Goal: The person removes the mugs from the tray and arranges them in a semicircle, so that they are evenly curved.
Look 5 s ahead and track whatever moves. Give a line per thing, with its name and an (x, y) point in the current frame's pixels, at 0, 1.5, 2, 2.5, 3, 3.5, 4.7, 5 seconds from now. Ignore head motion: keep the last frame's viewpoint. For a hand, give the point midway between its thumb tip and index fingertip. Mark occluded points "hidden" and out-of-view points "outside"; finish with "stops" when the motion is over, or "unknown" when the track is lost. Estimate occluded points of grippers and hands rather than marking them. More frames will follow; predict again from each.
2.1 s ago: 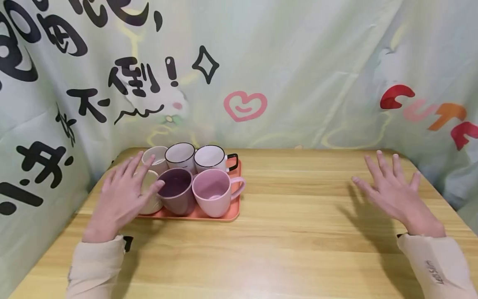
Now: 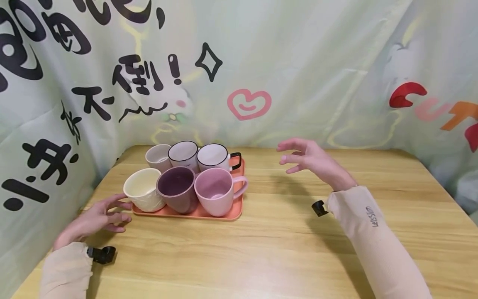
pink mug: (215, 190) (215, 190) (215, 190) (215, 191) (216, 190) (221, 183) (258, 175) (267, 177)
right hand: (285, 154) (251, 171) (245, 177) (235, 180) (239, 181) (246, 175) (284, 170) (293, 171)

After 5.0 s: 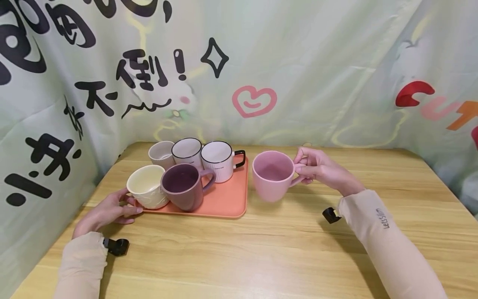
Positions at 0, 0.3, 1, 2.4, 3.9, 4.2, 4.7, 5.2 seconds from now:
pink mug: (273, 175) (281, 179) (292, 187) (290, 183) stops
right hand: (300, 170) (307, 173) (315, 181) (311, 164) (280, 139) (267, 139) (238, 151) (228, 157)

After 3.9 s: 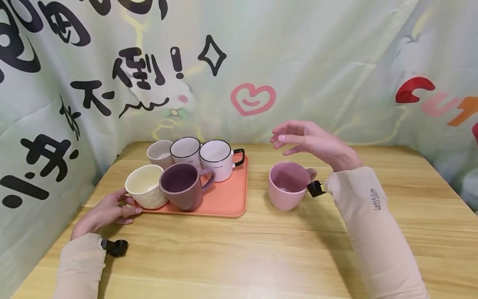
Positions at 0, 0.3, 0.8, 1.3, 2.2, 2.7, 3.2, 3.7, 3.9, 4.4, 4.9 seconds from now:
dark purple mug: (181, 186) (181, 186) (181, 186) (181, 186) (181, 186) (181, 186) (183, 186) (184, 186) (186, 183) (190, 175) (200, 167)
right hand: (279, 137) (266, 138) (237, 149) (227, 156) (214, 169) (210, 177) (206, 185) (206, 183) (209, 180) (215, 172) (225, 164)

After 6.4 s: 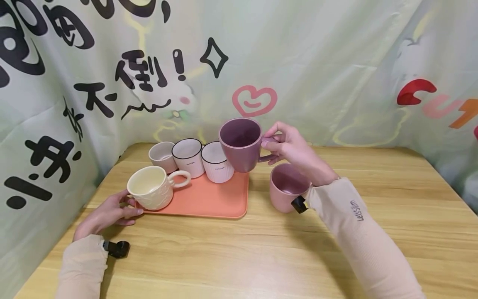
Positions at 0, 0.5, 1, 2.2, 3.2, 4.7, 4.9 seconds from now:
dark purple mug: (241, 145) (253, 141) (265, 139) (291, 142) (304, 150) (301, 157) (301, 156)
right hand: (268, 142) (279, 139) (290, 137) (316, 142) (329, 151) (325, 155) (324, 154)

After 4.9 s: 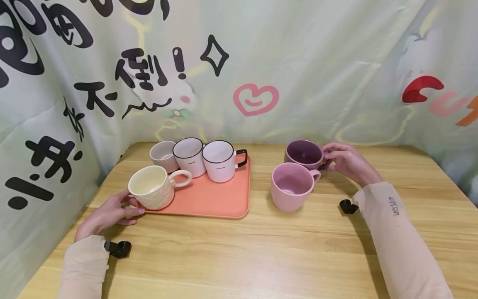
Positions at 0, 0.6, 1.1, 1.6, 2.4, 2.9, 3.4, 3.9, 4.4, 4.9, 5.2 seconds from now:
right hand: (326, 153) (326, 152) (325, 149) (324, 149) (323, 117) (294, 110) (280, 110) (260, 117) (243, 122) (227, 132) (219, 137)

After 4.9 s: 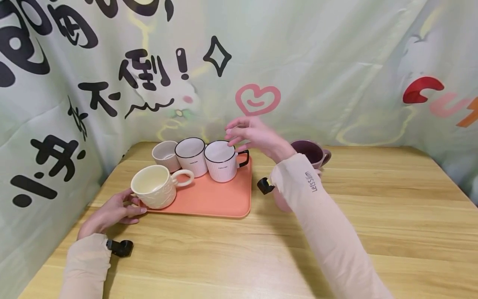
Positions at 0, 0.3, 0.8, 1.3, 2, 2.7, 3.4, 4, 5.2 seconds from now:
cream textured mug: (154, 186) (154, 186) (154, 186) (154, 186) (154, 186) (153, 186) (152, 186) (153, 185) (168, 175)
right hand: (230, 131) (221, 137) (214, 145) (204, 158) (192, 170) (188, 178) (174, 184) (177, 183) (194, 170)

